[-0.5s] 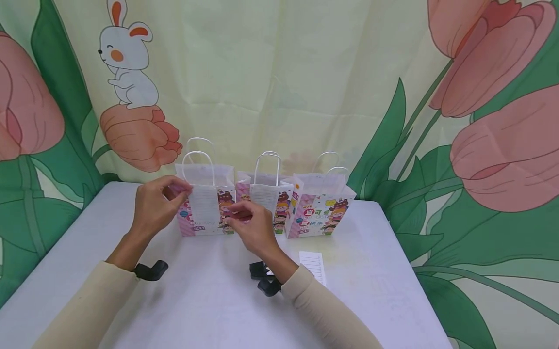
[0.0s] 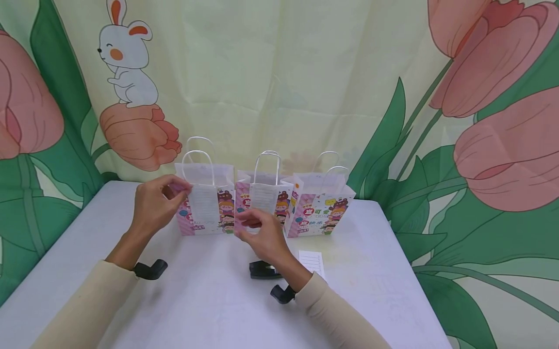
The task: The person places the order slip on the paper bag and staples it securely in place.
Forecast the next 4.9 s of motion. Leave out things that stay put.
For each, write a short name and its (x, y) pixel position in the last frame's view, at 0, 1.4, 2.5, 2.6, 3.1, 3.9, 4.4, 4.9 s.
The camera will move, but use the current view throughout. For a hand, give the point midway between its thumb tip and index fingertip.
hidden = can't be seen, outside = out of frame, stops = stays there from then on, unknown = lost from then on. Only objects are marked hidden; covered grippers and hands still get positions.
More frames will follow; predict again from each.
black stapler: (266, 270) (266, 270) (264, 270) (264, 270) (261, 262) (248, 244) (237, 236) (228, 224)
right hand: (237, 225) (260, 256) (262, 273) (262, 274) (258, 267) (243, 245) (233, 237) (223, 228)

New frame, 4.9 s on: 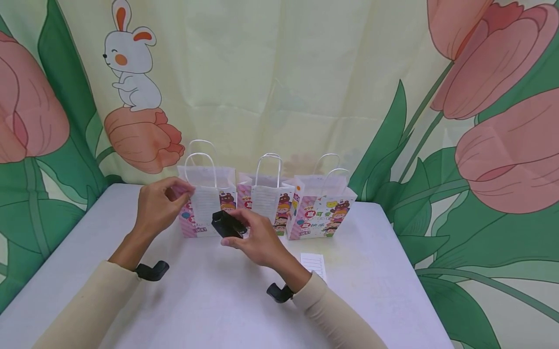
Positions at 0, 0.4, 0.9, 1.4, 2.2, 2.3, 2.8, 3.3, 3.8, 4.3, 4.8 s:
black stapler: (230, 225) (224, 213) (218, 199) (214, 188) (208, 178) stops
right hand: (225, 230) (221, 217) (216, 203) (213, 191) (207, 179) (207, 180) (203, 184) (205, 181) stops

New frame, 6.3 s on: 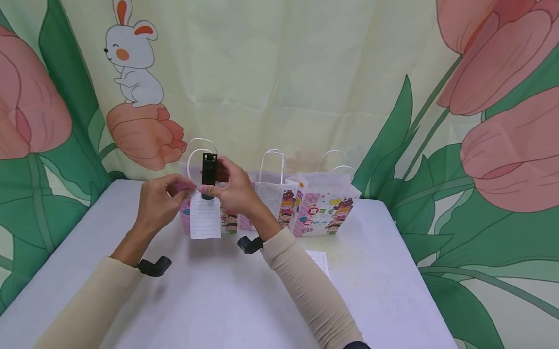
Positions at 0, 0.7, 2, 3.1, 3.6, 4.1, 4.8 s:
black stapler: (209, 174) (213, 176) (207, 177) (222, 177) (235, 195) (246, 217) (256, 243)
right hand: (204, 175) (207, 178) (203, 181) (224, 176) (235, 198) (244, 219) (253, 247)

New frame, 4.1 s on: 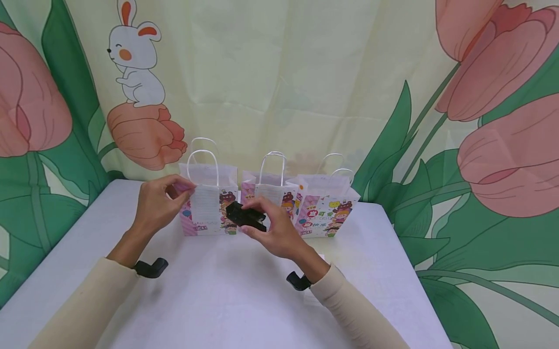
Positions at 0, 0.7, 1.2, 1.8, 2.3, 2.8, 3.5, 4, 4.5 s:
black stapler: (245, 217) (255, 244) (260, 258) (269, 267) (278, 263) (290, 261) (307, 263) (323, 263) (341, 263)
left hand: (193, 188) (194, 188) (194, 188) (193, 188) (194, 188) (224, 188) (299, 203) (318, 203) (320, 200)
right hand: (243, 220) (252, 247) (257, 261) (266, 270) (275, 268) (286, 265) (304, 266) (320, 266) (339, 265)

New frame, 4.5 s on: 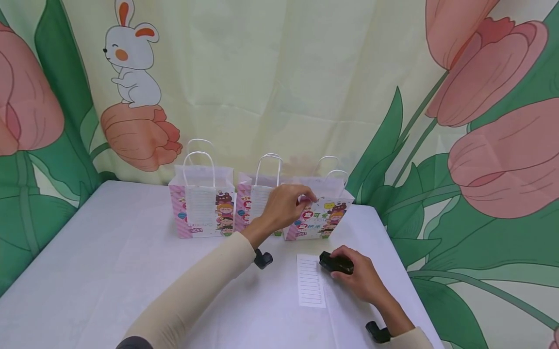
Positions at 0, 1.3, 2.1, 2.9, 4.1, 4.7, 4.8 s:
black stapler: (336, 264) (349, 268) stops
white order slip: (311, 280) (311, 280) (311, 280) (312, 282) (320, 250) (325, 231) (325, 229)
right hand: (334, 266) (343, 265) (317, 267) (316, 270) (332, 243) (339, 225) (340, 222)

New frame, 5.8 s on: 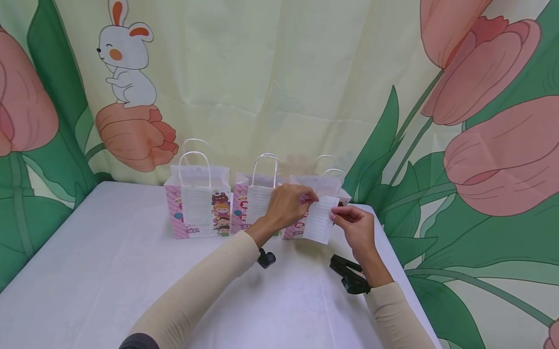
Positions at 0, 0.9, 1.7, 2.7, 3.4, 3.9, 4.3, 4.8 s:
black stapler: (348, 269) (348, 269) (348, 269) (345, 266) (344, 264) (345, 252) (344, 243) (341, 235)
right hand: (336, 211) (344, 230) (351, 249) (343, 266) (343, 265) (343, 252) (344, 242) (345, 229)

